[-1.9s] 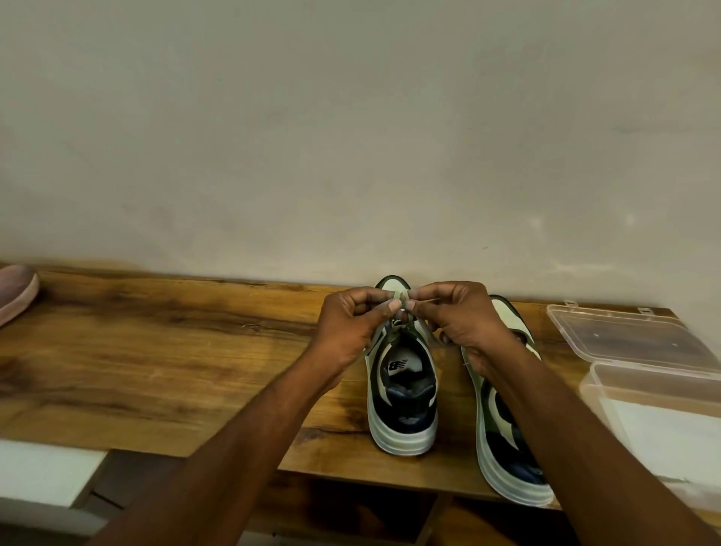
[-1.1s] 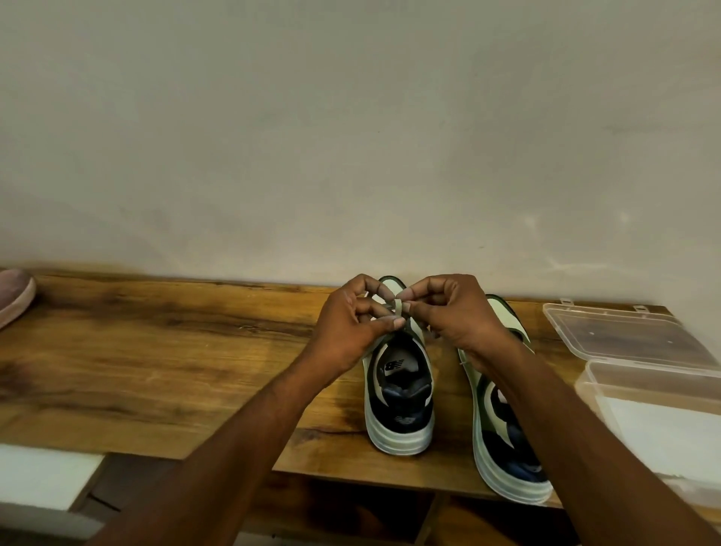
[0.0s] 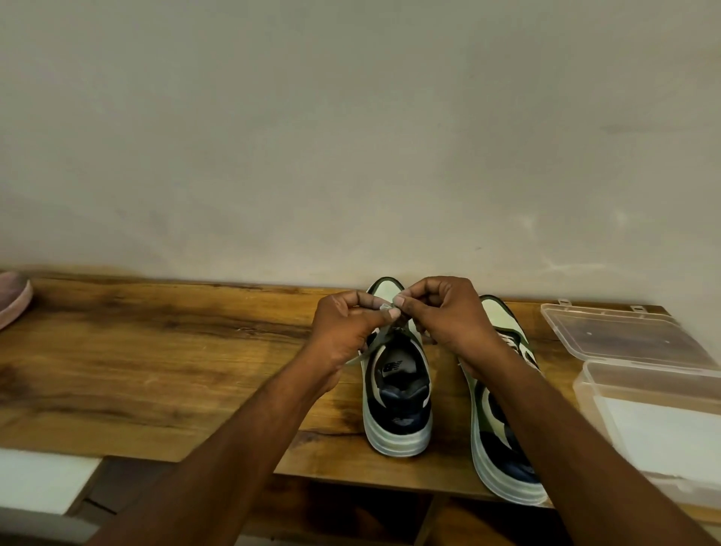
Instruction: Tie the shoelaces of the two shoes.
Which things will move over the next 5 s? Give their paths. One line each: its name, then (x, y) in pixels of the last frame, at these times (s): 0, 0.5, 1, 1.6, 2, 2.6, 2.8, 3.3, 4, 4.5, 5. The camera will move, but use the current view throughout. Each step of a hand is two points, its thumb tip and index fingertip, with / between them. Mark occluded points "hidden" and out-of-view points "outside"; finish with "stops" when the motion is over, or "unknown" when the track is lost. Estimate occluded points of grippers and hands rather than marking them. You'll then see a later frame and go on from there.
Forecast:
left hand: (398, 314)/(387, 310) (390, 308)/(379, 306) (387, 310)/(385, 305) (386, 308)/(382, 307) (381, 306)/(378, 307) (380, 309)/(380, 311) (379, 311)/(378, 312) (380, 301)/(377, 306) (373, 297)/(376, 302) (354, 303)/(360, 311) (354, 314)/(360, 320)
right hand: (398, 300)/(400, 301) (394, 306)/(393, 301) (399, 319)/(390, 320) (395, 326)/(394, 321) (396, 321)/(398, 310) (394, 320)/(394, 311) (389, 325)/(391, 312) (398, 313)/(399, 306) (410, 321)/(411, 314) (430, 334)/(428, 326) (438, 349)/(440, 338)

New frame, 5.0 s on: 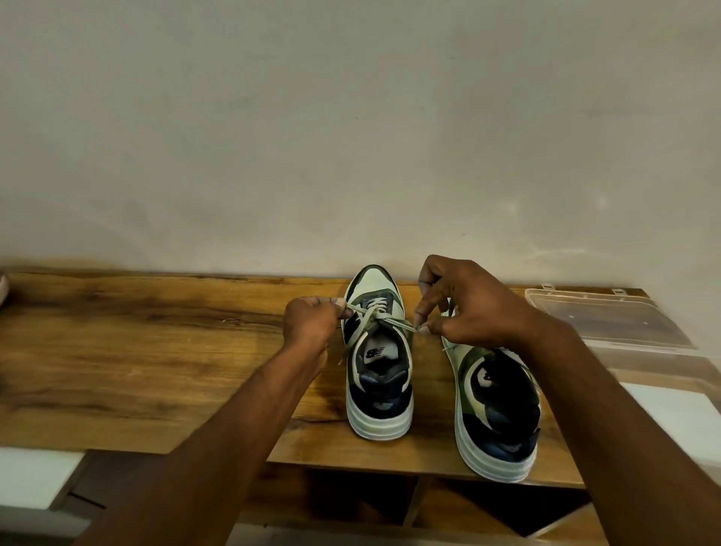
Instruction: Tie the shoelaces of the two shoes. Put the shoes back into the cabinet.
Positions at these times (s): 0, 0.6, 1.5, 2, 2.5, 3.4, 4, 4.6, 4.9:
green, black and white sneaker: (377, 353) (378, 354) (383, 353) (380, 348) (381, 350) (377, 361) (347, 415) (287, 465) outside
green, black and white sneaker: (492, 385) (492, 385) (492, 385) (493, 373) (453, 364) (454, 370) (442, 428) (387, 481) outside
left hand: (339, 302)/(345, 308) (342, 300)/(347, 309) (419, 317)/(355, 286) (427, 389)/(341, 337) (412, 404)/(347, 353) (420, 422)/(342, 361) (391, 488)/(291, 423) (332, 540)/(258, 490) outside
right hand: (421, 335)/(422, 323) (419, 342)/(417, 331) (429, 329)/(460, 283) (457, 370)/(519, 342) (411, 390)/(481, 342) (415, 414)/(481, 374) (393, 510)/(488, 437) outside/(441, 481) outside

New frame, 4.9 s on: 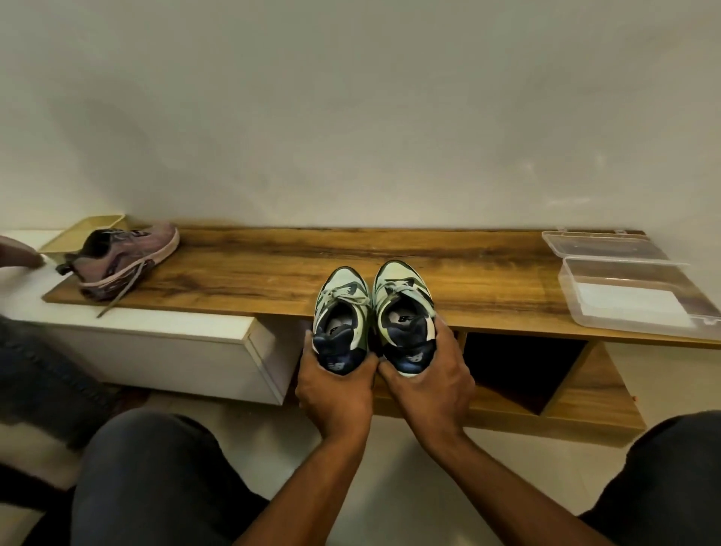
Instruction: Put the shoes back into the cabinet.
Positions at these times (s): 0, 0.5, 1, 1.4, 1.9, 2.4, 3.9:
green, black and white sneaker: (341, 320) (292, 369) (322, 404) (342, 372) (354, 374) (354, 370) (356, 357)
green, black and white sneaker: (403, 319) (363, 355) (392, 396) (401, 368) (399, 373) (400, 373) (389, 359)
left hand: (375, 352)/(323, 332) (333, 394)/(282, 388) (360, 431)/(307, 413) (375, 391)/(333, 378) (378, 391)/(346, 377) (376, 397)/(340, 387) (364, 375)/(342, 359)
right hand: (378, 357)/(435, 314) (338, 395)/(393, 338) (362, 427)/(417, 379) (377, 385)/(425, 355) (374, 384)/(416, 366) (381, 401)/(415, 380) (380, 375)/(400, 357)

